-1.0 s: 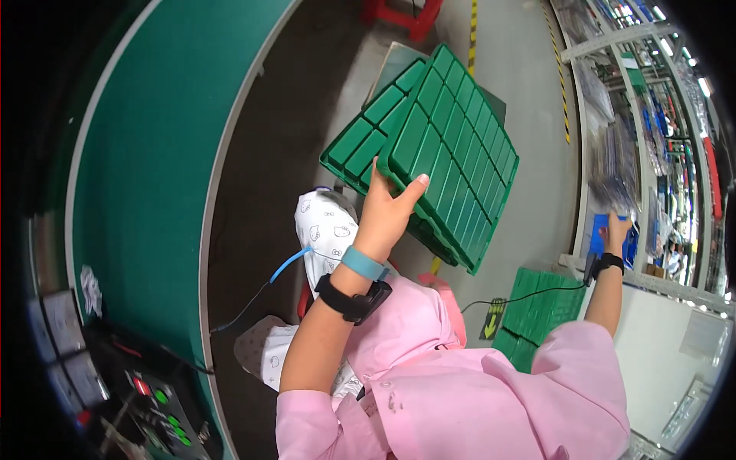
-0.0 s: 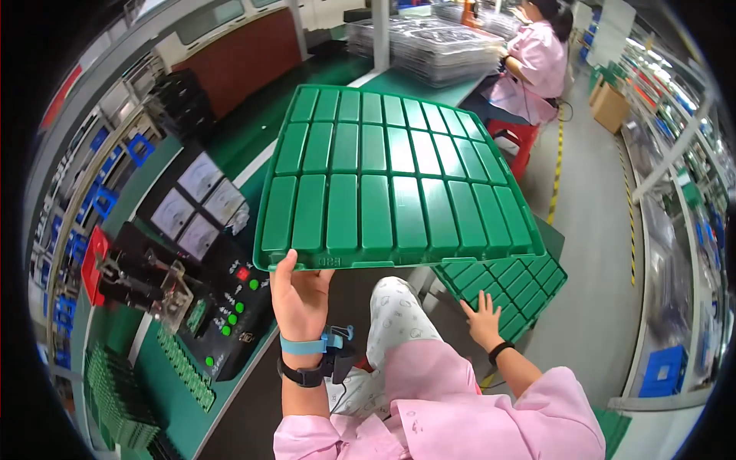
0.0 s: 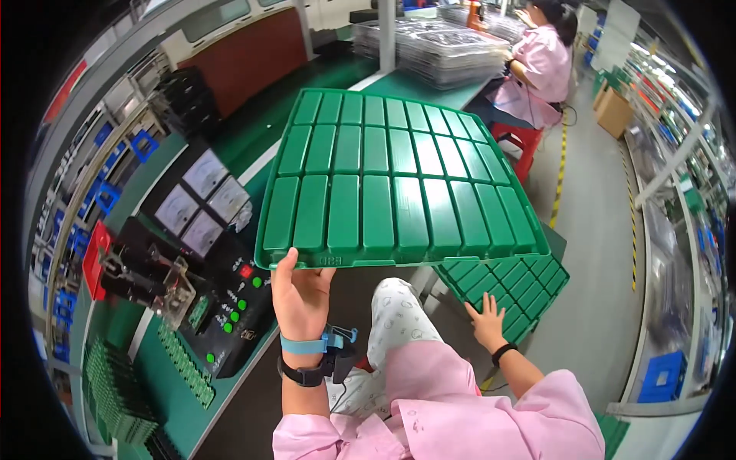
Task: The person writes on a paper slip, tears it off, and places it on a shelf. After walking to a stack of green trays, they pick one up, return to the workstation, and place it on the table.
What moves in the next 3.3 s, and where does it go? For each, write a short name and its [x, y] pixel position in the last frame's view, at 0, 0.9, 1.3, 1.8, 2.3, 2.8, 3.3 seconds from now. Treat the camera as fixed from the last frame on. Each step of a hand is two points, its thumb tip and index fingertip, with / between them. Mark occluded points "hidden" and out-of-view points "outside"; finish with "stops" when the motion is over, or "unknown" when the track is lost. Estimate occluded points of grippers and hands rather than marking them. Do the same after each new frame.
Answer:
green plastic compartment tray: [392, 174] [445, 81] [404, 112] [357, 172] [346, 154] [344, 154] [339, 149]
left hand: [290, 252]/[292, 231] [254, 355]/[264, 216] [322, 317]/[308, 282] [355, 282]/[346, 254] [371, 251]/[363, 224] [355, 327]/[345, 265] outside
right hand: [475, 324]/[472, 302] [545, 195]/[551, 184] [504, 166]/[501, 156] [479, 158]/[471, 158] [424, 162]/[429, 160] [417, 170]/[419, 173] [370, 241]/[372, 252]

